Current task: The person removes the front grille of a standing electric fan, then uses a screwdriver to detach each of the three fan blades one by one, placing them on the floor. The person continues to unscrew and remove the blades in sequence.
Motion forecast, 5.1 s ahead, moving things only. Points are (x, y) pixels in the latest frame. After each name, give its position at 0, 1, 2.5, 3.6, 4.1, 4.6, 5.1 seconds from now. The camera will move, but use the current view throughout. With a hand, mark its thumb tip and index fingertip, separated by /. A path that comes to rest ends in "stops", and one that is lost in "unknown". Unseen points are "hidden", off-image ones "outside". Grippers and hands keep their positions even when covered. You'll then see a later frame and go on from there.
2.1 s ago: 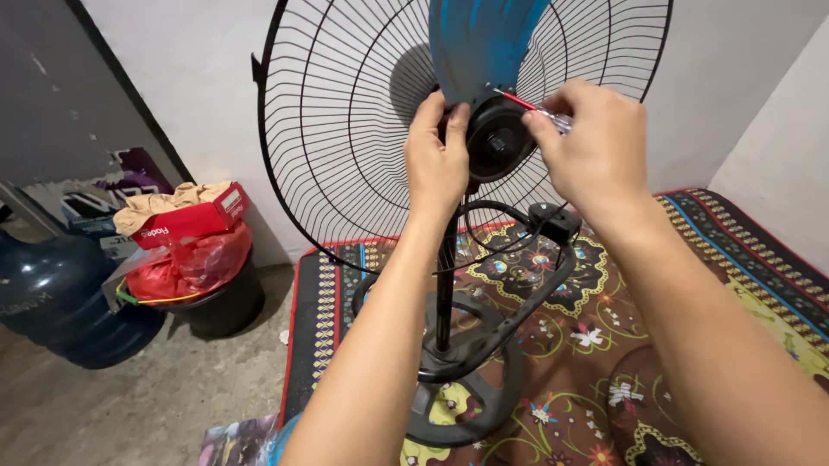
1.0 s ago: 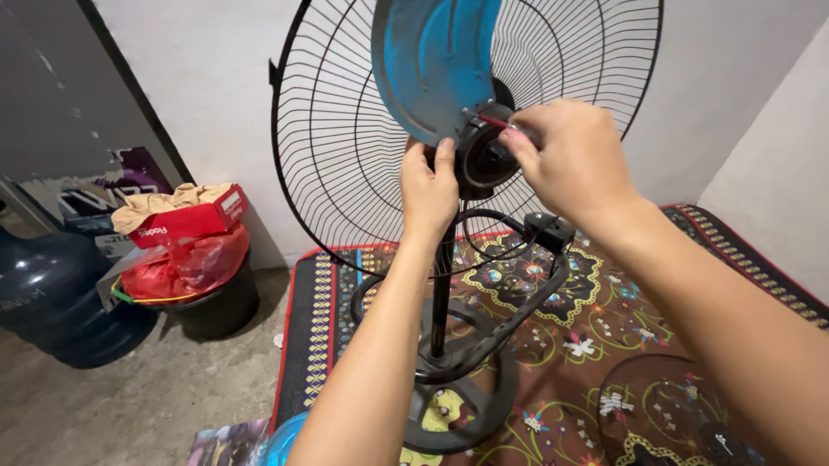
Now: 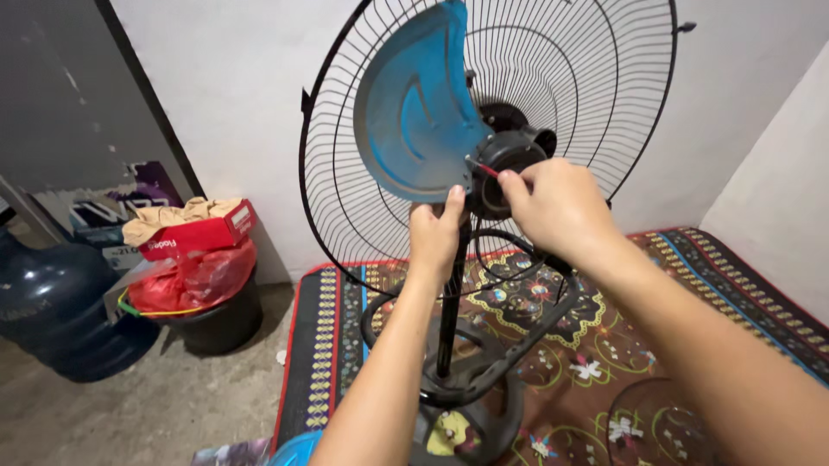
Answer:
red screwdriver with clear handle: (497, 176) (484, 188) (483, 200) (495, 170) stops
blue fan blade: (417, 114) (388, 159) (391, 184) stops
left hand: (457, 188)/(463, 185) (446, 198)/(461, 205) (449, 210)/(466, 224) (438, 210)/(452, 202) stops
right hand: (501, 176)/(516, 191) (480, 196)/(500, 203) (487, 205)/(510, 222) (500, 179)/(508, 168) stops

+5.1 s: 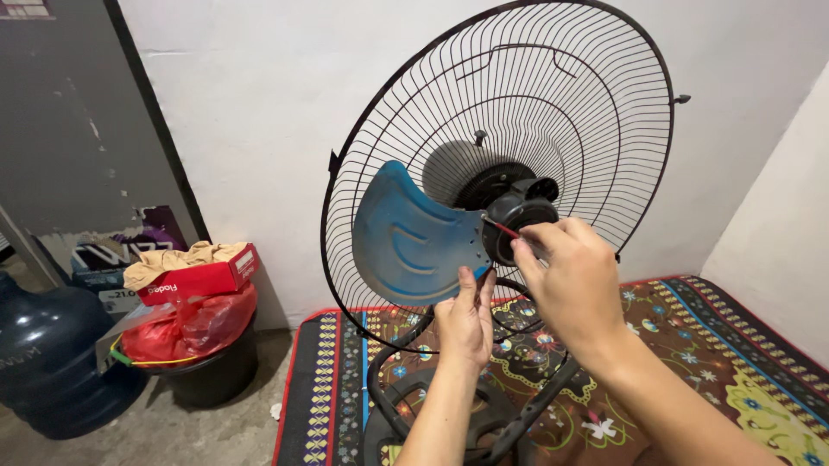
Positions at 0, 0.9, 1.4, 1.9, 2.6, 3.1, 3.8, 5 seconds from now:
right hand: (516, 243)/(525, 231) (515, 241)/(526, 232) (511, 240)/(520, 233) (513, 238)/(526, 232) (511, 243)/(526, 261) (519, 238)/(534, 255) (514, 236)/(527, 251) (504, 248)/(523, 263)

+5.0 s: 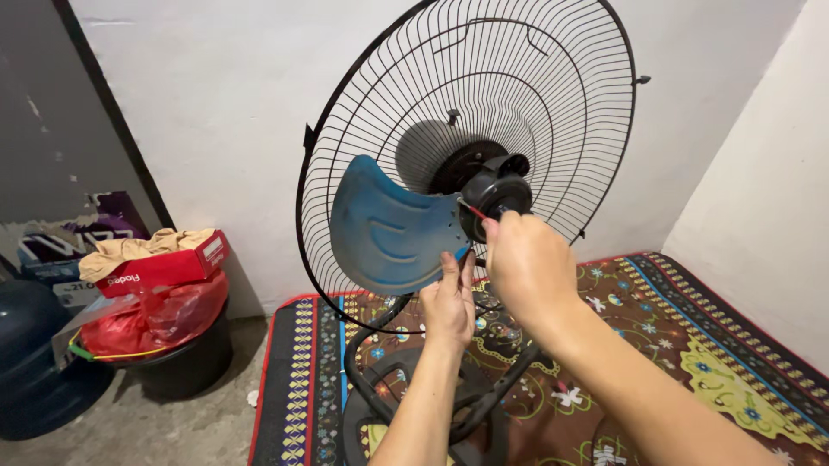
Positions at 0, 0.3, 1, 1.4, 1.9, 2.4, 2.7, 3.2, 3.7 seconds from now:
red screwdriver with clear handle: (484, 219) (483, 220) (489, 217) (490, 215) (487, 220) (492, 221) (509, 217) (512, 253) (512, 268)
blue fan blade: (390, 232) (390, 233) (397, 228) (397, 226) (391, 226) (390, 225) (395, 225) (382, 223) (379, 215)
left hand: (442, 257)/(451, 241) (442, 258)/(446, 240) (445, 254)/(450, 237) (444, 252)/(455, 239) (440, 252)/(448, 239) (440, 252)/(445, 237) (443, 251)/(451, 240) (434, 250)/(441, 239) (431, 246)/(439, 265)
right hand: (486, 224)/(504, 239) (485, 235)/(500, 225) (490, 234)/(506, 232) (495, 219)/(514, 229) (491, 222)/(510, 235) (497, 231)/(501, 216) (511, 224)/(527, 214) (511, 261)/(527, 260) (511, 273)/(523, 274)

